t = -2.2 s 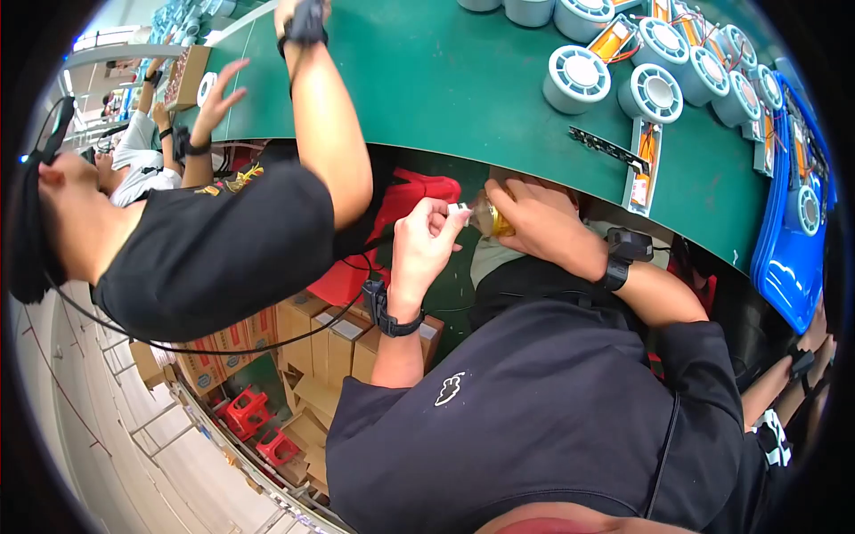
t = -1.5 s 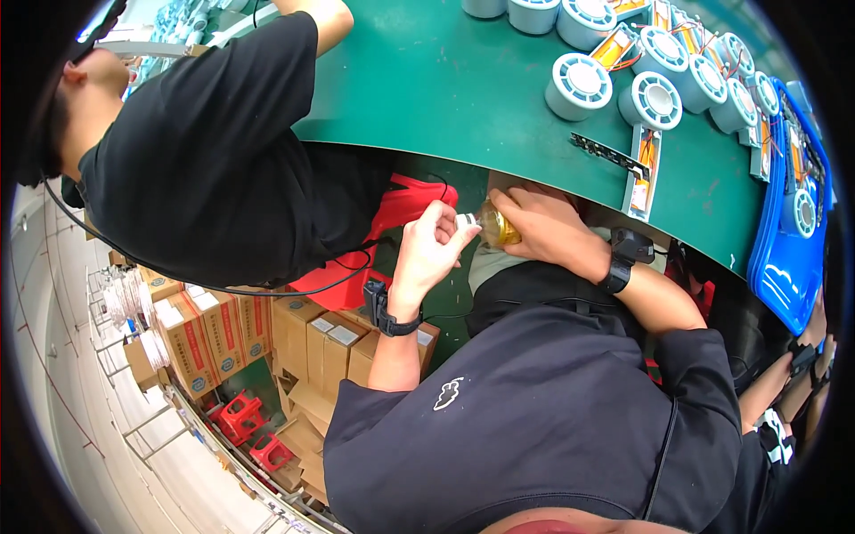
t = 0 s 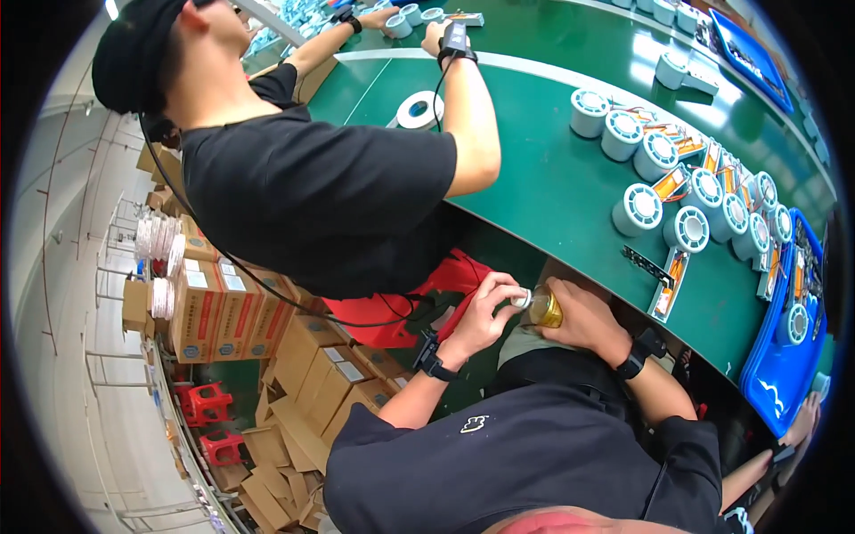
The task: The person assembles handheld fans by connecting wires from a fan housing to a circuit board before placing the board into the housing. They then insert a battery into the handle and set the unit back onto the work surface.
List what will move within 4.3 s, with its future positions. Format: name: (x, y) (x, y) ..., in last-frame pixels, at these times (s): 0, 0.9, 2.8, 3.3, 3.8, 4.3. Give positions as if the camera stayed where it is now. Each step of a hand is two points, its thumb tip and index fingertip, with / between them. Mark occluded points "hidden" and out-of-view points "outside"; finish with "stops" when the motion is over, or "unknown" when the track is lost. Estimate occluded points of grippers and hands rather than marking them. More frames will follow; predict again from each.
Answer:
clear bottle of yellow drink: (544, 308) (519, 322) hidden hidden hidden hidden
white bottle cap: (521, 298) (494, 313) hidden hidden hidden hidden
light blue fan housing with orange battery: hidden hidden (532, 36) (532, 36) (532, 36) (527, 12)
left hand: (522, 302)/(518, 283) (501, 322)/(492, 306) (511, 334)/(509, 330) (527, 329)/(531, 318) (587, 172)/(586, 168) (546, 32)/(537, 16)
right hand: (541, 331)/(547, 286) (522, 337)/(520, 296) (575, 363)/(583, 324) (537, 347)/(528, 332) (644, 328)/(669, 291) (652, 296)/(683, 256)

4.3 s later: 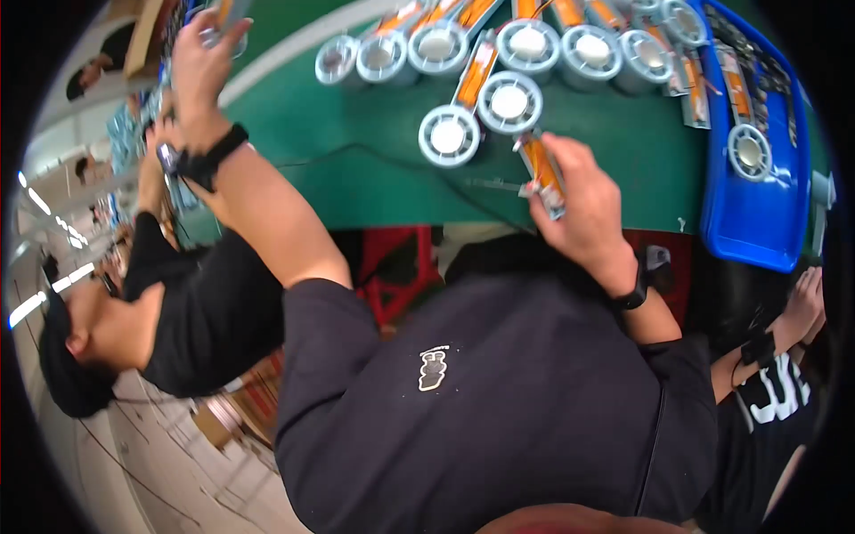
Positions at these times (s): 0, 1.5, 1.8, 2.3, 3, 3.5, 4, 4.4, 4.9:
light blue fan housing with orange battery: (522, 133) (509, 136) (509, 136) (509, 136) (528, 137) (507, 144) (560, 138) (567, 129) (561, 142)
long black circuit board: (497, 186) (493, 180) (493, 180) (521, 205) (521, 191) (529, 200) (535, 147) (520, 127) (520, 135)
light blue fan housing with orange battery: (224, 27) (339, 60) stops
left hand: (251, 26)/(234, 21) (528, 224)/(552, 205) (502, 211)/(497, 175) (516, 213)/(516, 188) (524, 196)/(521, 160) (512, 210)/(516, 176) (564, 212)/(564, 174) (544, 188)/(549, 155) (548, 189)/(555, 163)
right hand: (538, 192)/(545, 137) (783, 114)/(787, 100) (607, 184)/(593, 155) (692, 152)/(701, 116) (545, 181)/(538, 173) (544, 186)/(538, 180) (581, 174)/(576, 173) (565, 172)/(556, 166) (570, 175)/(554, 168)

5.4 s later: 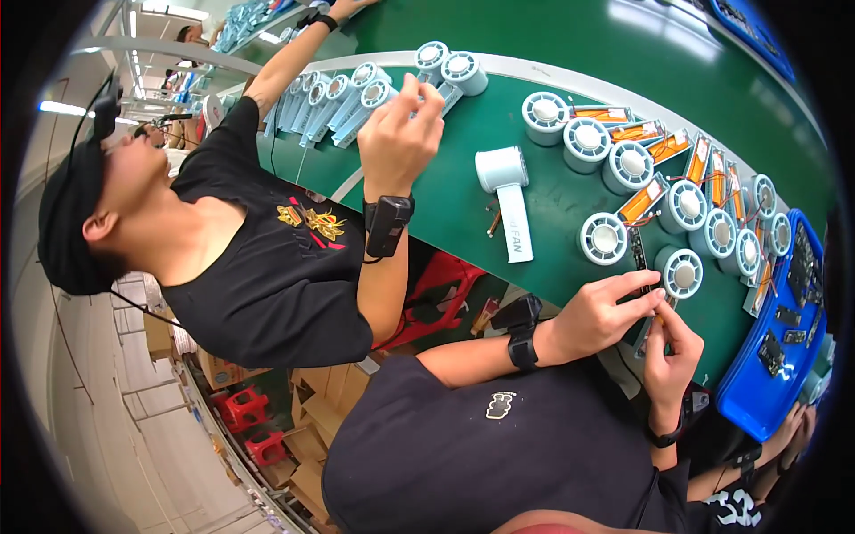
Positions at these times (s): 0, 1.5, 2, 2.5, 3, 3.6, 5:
light blue fan housing with orange battery: (676, 283) (660, 355) (680, 319) (676, 328) (676, 311) (681, 310) (697, 295)
long black circuit board: (639, 256) (698, 348) (707, 316) (698, 323) hidden hidden hidden
left hand: (644, 308)/(659, 292) (674, 329)/(690, 316) (678, 318)/(683, 310) stops
right hand: (654, 321)/(655, 294) (680, 351)/(685, 346) (705, 321)/(710, 318) (691, 323)/(688, 311) (690, 324)/(687, 310) (690, 325)/(690, 309) (690, 322)/(700, 314)

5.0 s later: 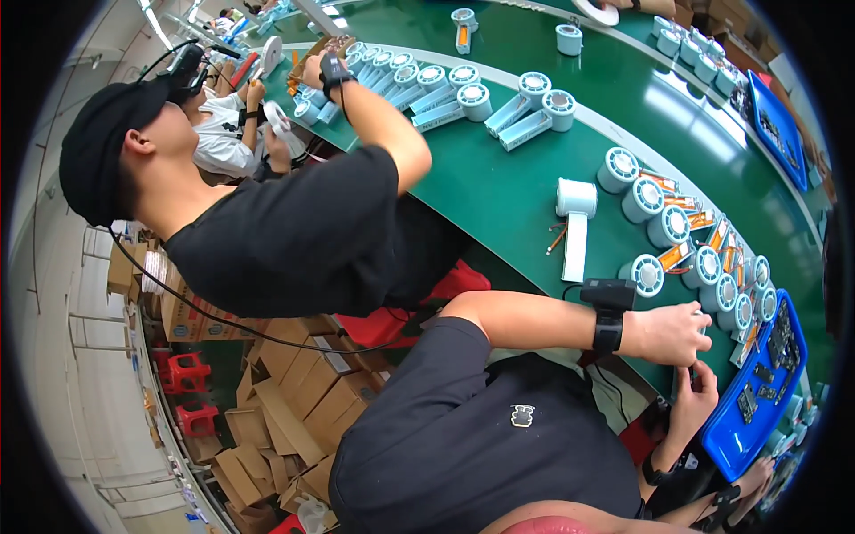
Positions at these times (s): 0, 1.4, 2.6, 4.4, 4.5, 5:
light blue fan housing with orange battery: (695, 344) (673, 340) (726, 141) hidden hidden hidden
light blue fan housing with orange battery: hidden hidden (544, 44) (668, 330) (671, 326) (692, 324)
long black circuit board: hidden hidden hidden (759, 370) (758, 368) (730, 369)
left hand: (678, 362)/(681, 352) (659, 394)/(662, 382) (724, 162)/(722, 152) (642, 363)/(650, 328) (648, 361)/(654, 324) (634, 365)/(648, 326)
right hand: (682, 368)/(691, 363) (677, 404)/(669, 378) (664, 359)/(660, 351) (757, 389)/(762, 375) (759, 384)/(763, 370) (741, 374)/(752, 369)

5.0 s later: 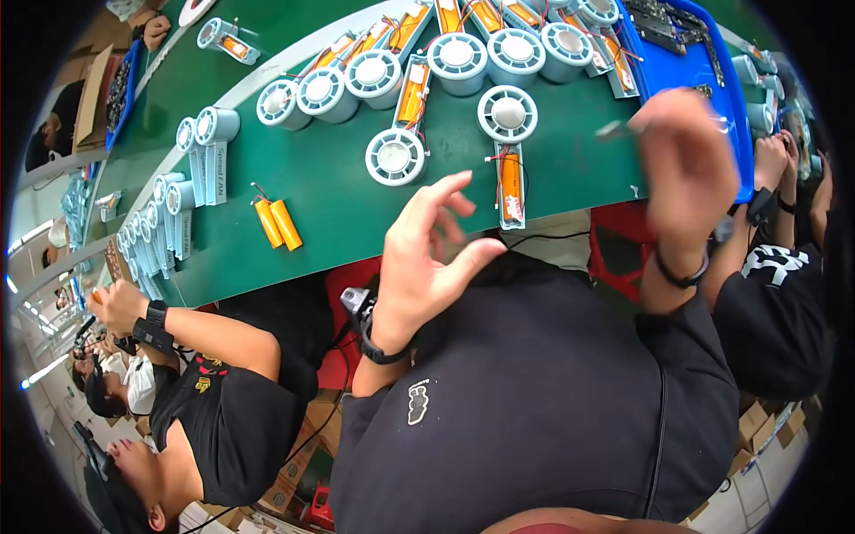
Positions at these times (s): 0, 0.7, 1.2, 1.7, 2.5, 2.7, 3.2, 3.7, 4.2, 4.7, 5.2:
long black circuit board: (619, 129) (521, 157) (467, 176) (475, 163) (489, 175) (488, 173) (496, 170) (503, 175) (500, 169) (503, 168) (493, 164)
left hand: (494, 235)/(468, 182) (484, 212)/(468, 207) (486, 182)/(476, 153) (475, 176)/(477, 146) (500, 184)/(493, 157) (499, 184)/(495, 156) (501, 181)/(500, 155) (502, 178)/(507, 158) (509, 180)/(510, 165) (516, 179)/(508, 163) (496, 162)/(497, 148)
right hand: (643, 120)/(651, 104) (530, 181)/(503, 164) (524, 185)/(507, 181) (498, 170)/(489, 158) (506, 170)/(498, 154) (507, 170)/(500, 155) (509, 169)/(506, 157) (516, 165)/(513, 156) (519, 158)/(522, 150) (524, 149)/(524, 141) (548, 173)/(521, 165)

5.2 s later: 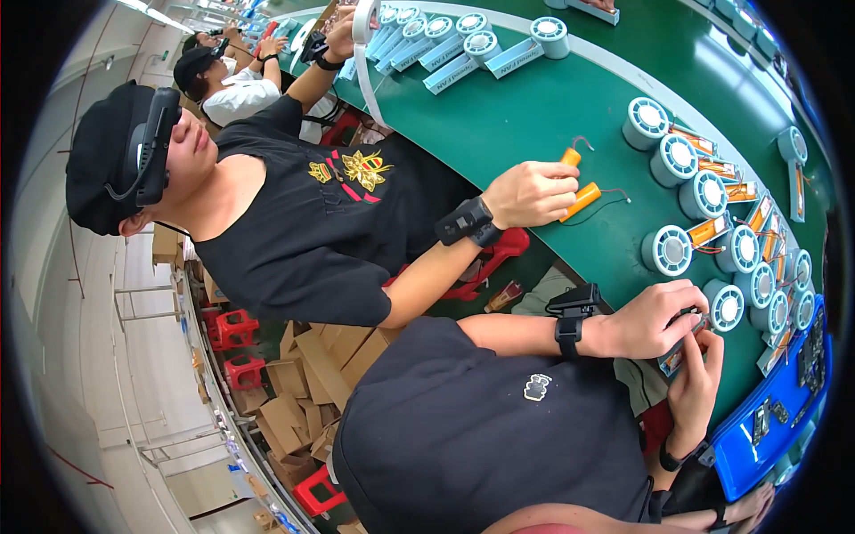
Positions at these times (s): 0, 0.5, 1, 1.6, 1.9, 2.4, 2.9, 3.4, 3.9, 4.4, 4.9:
long black circuit board: (689, 318) (700, 319) (679, 323) (684, 323) (686, 324) (683, 334) (685, 330) (672, 313) stops
light blue fan housing with orange battery: hidden hidden hidden (725, 85) (725, 85) (725, 85) (725, 85) (694, 63) (619, 85) (595, 92) (595, 92)
light blue fan housing with orange battery: hidden hidden (591, 2) (591, 2) (591, 2) (591, 2) (591, 2) (591, 2) (591, 2) (603, 8) (610, 67)
left hand: (692, 319)/(700, 313) (696, 322)/(709, 316) (678, 337)/(699, 319) (676, 334)/(703, 318) (676, 333)/(704, 318) (672, 328)/(698, 326) (680, 352)/(704, 348) (683, 73)/(688, 47) (597, 103)/(616, 77) (580, 16)/outside (581, 73)/(573, 48)
right hand: (693, 354)/(691, 333) (690, 357)/(689, 338) (702, 331)/(712, 317) (701, 333)/(705, 324) (701, 333)/(702, 326) (689, 341)/(693, 330) (684, 340)/(684, 330) (691, 331)/(684, 325) stops

